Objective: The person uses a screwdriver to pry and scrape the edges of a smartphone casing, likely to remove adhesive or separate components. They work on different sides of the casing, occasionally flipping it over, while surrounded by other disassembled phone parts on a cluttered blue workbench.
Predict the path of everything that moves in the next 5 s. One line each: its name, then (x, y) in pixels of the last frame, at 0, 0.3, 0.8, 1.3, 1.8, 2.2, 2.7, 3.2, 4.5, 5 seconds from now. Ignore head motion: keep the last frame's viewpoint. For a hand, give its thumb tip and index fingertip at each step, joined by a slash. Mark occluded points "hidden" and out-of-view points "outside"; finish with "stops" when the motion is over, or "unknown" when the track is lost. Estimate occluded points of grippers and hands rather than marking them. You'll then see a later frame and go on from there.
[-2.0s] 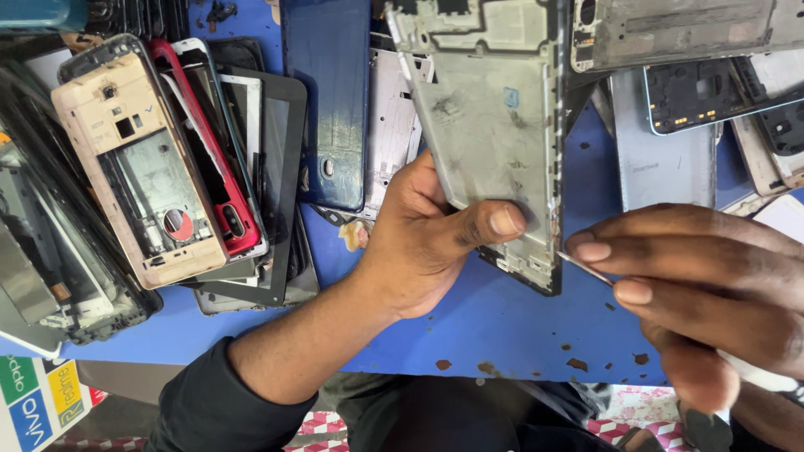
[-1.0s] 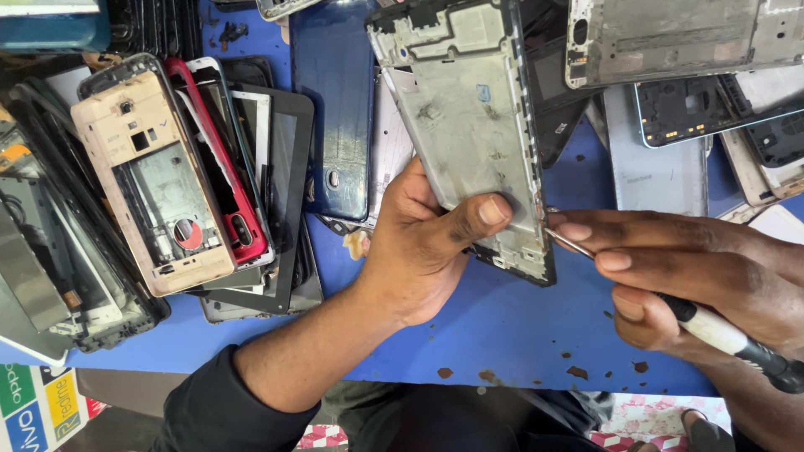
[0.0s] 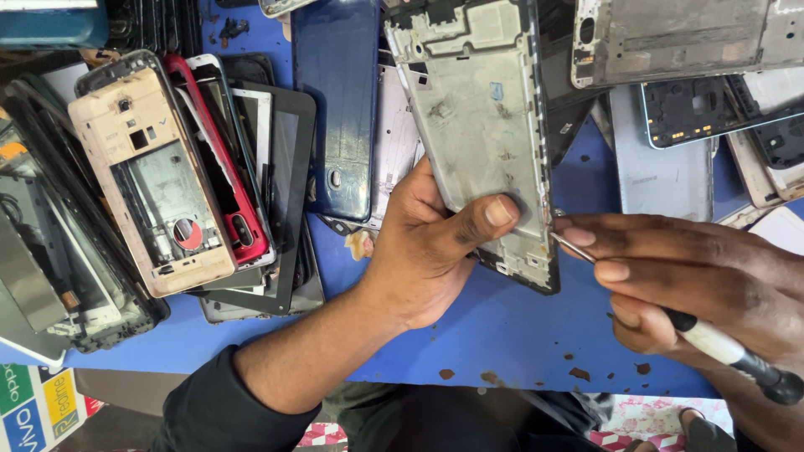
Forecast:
gray smartphone midframe with black rim: (477, 136) (476, 134) (474, 130) (493, 144) (495, 144) (495, 152) (501, 155) (510, 162) stops
black and white screwdriver: (688, 325) (689, 322) (685, 314) (698, 304) (695, 302) (722, 294) (729, 297) (748, 295) (692, 302) (701, 296)
left hand: (505, 207)/(503, 160) (504, 204)/(505, 159) (504, 200)/(503, 158) (515, 212)/(513, 162) (517, 213)/(514, 163) (520, 223)/(516, 176) (524, 225)/(516, 162) (528, 231)/(524, 177) (523, 224)/(517, 163) (526, 229)/(519, 167)
right hand: (633, 307)/(647, 320) (643, 317)/(650, 321) (644, 272)/(648, 299) (598, 291)/(601, 224) (640, 297)/(640, 247) (653, 307)/(607, 248) (669, 268)/(627, 221) (713, 301)/(635, 245) (592, 270)/(603, 238) (603, 268)/(603, 250)

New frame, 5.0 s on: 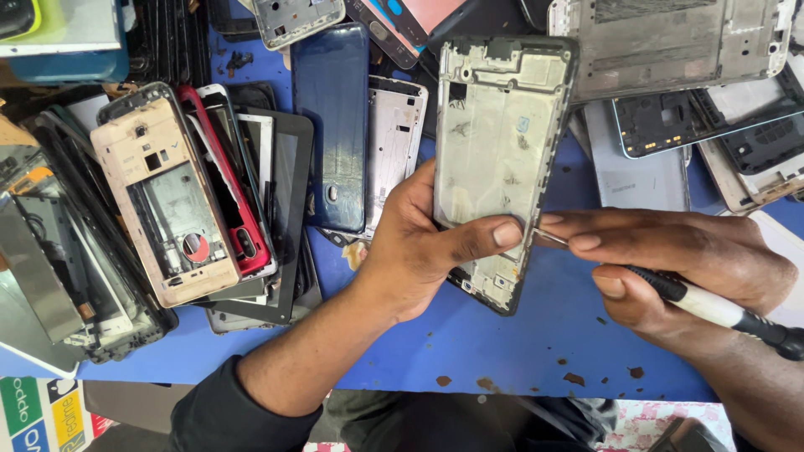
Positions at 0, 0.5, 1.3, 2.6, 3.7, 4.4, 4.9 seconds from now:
gray smartphone midframe with black rim: (498, 172) (494, 178) (488, 179) (455, 143) (456, 141) (492, 192) (526, 193)
black and white screwdriver: (676, 291) (683, 289) (680, 288) (685, 224) (678, 247) (700, 222) outside
left hand: (510, 233)/(503, 176) (511, 245)/(509, 187) (511, 243)/(509, 194) (510, 213)/(508, 181) (512, 213)/(510, 175) (510, 240)/(503, 206) (502, 240)/(480, 228)
right hand: (584, 268)/(585, 252) (601, 265)/(589, 256) (600, 259)/(586, 246) (605, 214)/(601, 204) (591, 237)/(589, 227) (613, 210)/(634, 177) (735, 195)/(767, 176)

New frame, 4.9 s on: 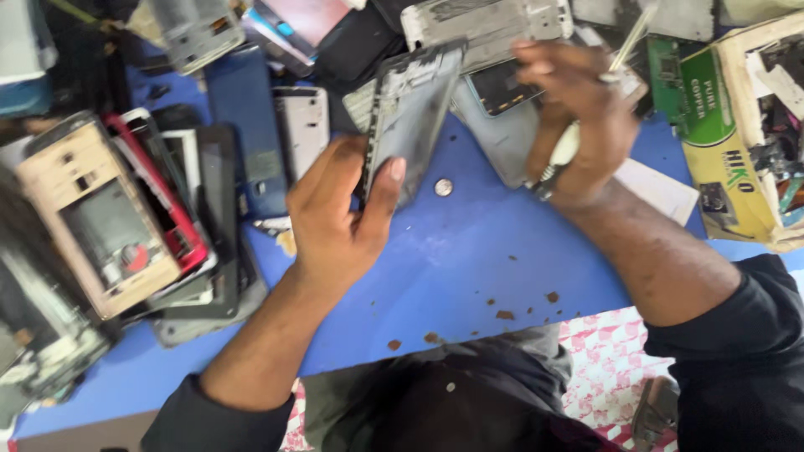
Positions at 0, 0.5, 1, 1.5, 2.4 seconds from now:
gray smartphone midframe with black rim: (410, 123) (422, 168) (454, 197) stops
black and white screwdriver: (590, 107) (600, 76) (521, 106) (525, 105) (514, 86)
left hand: (397, 157)/(379, 152) (430, 187)/(433, 163) (461, 219)/(461, 198) (456, 227)/(465, 202) (496, 254)/(470, 246)
right hand: (539, 89)/(547, 67) (571, 37)/(554, 32) (484, 118)/(469, 94) (496, 121)/(480, 92) (474, 108)/(470, 102)

